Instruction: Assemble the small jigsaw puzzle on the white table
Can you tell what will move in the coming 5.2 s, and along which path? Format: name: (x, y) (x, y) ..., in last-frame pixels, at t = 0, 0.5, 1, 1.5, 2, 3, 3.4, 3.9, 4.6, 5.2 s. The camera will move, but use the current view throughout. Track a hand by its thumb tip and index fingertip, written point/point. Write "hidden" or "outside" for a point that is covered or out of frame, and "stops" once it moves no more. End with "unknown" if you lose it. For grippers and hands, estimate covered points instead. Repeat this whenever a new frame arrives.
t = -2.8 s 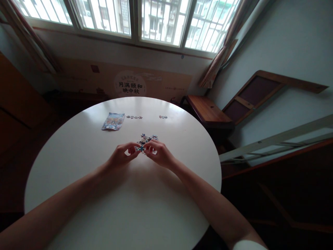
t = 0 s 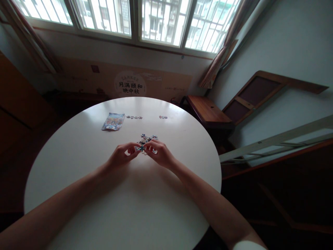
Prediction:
blue jigsaw piece: (142, 148) (142, 148) (142, 148) (142, 149) (142, 149) (142, 149) (142, 149) (142, 149) (142, 149) (158, 138)
right hand: (146, 150)/(143, 149) (145, 151)/(143, 150) (145, 151)/(143, 150) (145, 151)/(143, 149) (145, 150)/(143, 149) (145, 151)/(143, 150) (145, 152)/(143, 151) (145, 152)/(143, 151) (145, 152)/(143, 151) (157, 140)/(156, 139)

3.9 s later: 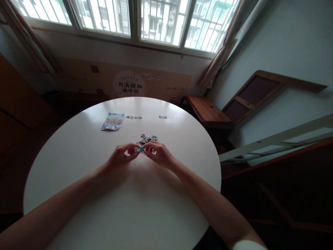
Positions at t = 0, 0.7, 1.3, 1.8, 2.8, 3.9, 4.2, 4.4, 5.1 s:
blue jigsaw piece: (142, 149) (142, 149) (157, 138) (169, 135) (169, 131) (169, 117) stops
right hand: (145, 152)/(143, 151) (145, 152)/(142, 151) (157, 140)/(156, 139) (170, 136)/(169, 135) (165, 136)/(168, 131) (165, 123)/(171, 117) stops

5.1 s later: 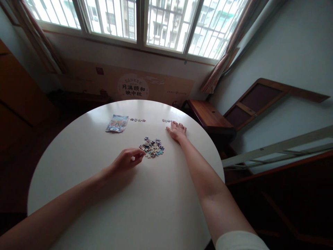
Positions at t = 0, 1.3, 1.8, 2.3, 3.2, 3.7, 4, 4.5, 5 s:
multicolored jigsaw piece: hidden hidden (160, 147) (160, 148) (145, 153) stops
right hand: (167, 127)/(172, 122) (164, 142)/(162, 141) (161, 147)/(162, 146) (161, 148)/(162, 148) (147, 157)/(150, 156) stops

